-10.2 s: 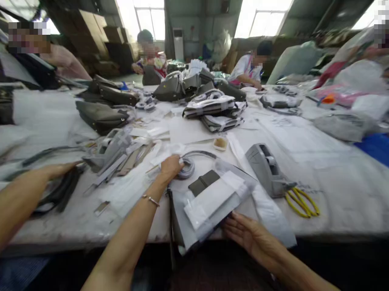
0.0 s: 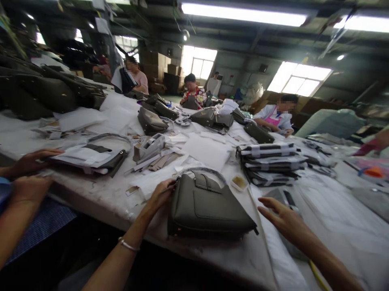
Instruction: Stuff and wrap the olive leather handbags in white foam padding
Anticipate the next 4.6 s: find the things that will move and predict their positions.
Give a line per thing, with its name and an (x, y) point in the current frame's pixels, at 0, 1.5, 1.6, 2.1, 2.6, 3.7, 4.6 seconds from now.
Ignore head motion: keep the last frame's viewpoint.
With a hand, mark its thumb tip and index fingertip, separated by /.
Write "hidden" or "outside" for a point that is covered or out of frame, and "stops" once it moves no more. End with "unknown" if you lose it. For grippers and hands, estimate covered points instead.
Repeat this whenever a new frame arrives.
right hand: (259, 208)/(257, 203) (244, 211)/(242, 205) (245, 212)/(243, 206) (245, 212)/(243, 206) (243, 216)/(244, 205) (244, 215)/(243, 206) (248, 223)/(251, 208)

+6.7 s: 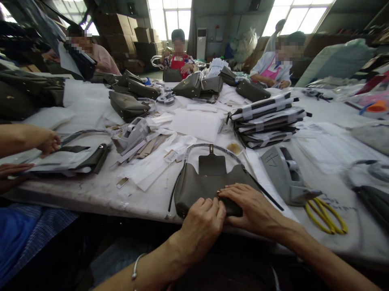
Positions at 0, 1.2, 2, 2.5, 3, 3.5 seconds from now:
left hand: (217, 214)/(221, 203) (209, 214)/(209, 192) (213, 214)/(212, 194) (212, 208)/(217, 196) (204, 204)/(205, 198) (220, 225)/(225, 205)
right hand: (228, 218)/(221, 196) (221, 189)/(218, 190) (239, 214)/(217, 192) (240, 205)/(217, 198) unknown

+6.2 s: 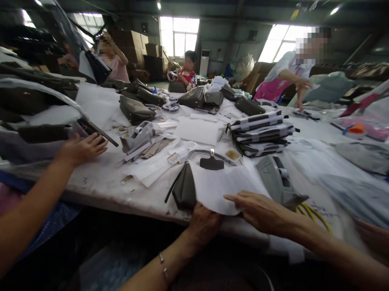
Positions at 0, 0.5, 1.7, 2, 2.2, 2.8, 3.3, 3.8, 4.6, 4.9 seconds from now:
olive leather handbag with flap and gold clasp: (207, 186) (216, 187) (216, 187) (216, 187) (216, 187) (216, 187) (219, 185) (219, 185) (217, 184) (221, 187)
white foam sheet: (224, 188) (214, 186) (220, 183) (219, 186) (218, 186) (216, 185) (219, 186) (217, 188) (217, 188) (219, 191)
left hand: (223, 214)/(230, 202) (215, 216)/(223, 202) (209, 192)/(214, 189) (211, 197)/(214, 198) (210, 199)/(211, 201) (214, 202)/(217, 196) (212, 178)/(215, 178) (211, 173)/(204, 174) (207, 172)/(203, 174) (201, 173)/(200, 174)
right hand: (245, 210)/(225, 199) (222, 199)/(213, 193) (219, 195)/(211, 189) (218, 197)/(211, 193) (217, 199)/(212, 200) (210, 174)/(209, 176) (215, 175)/(215, 178) (213, 169)/(217, 177) (221, 162)/(224, 155) (222, 164)/(220, 177)

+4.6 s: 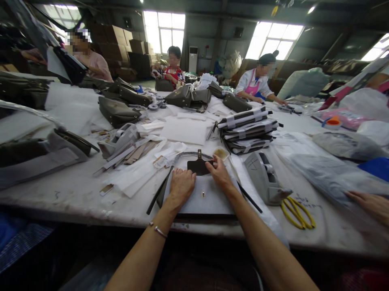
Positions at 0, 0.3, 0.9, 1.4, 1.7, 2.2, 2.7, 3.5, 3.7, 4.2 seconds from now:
left hand: (194, 174)/(191, 177) (188, 176)/(187, 178) (190, 175)/(188, 178) (193, 173)/(189, 177) (194, 174)/(189, 176) (191, 174)/(188, 177) (193, 182)/(203, 186) (208, 211)/(206, 207) (208, 223)/(207, 206) (206, 224)/(207, 206)
right hand: (207, 163)/(212, 156) (208, 167)/(207, 180) (213, 166)/(213, 170) (198, 175)/(206, 180) (202, 170)/(208, 168) (213, 159)/(206, 167) (199, 176)/(207, 180) (198, 178)/(205, 182) (200, 179)/(204, 180) (205, 197)/(200, 202)

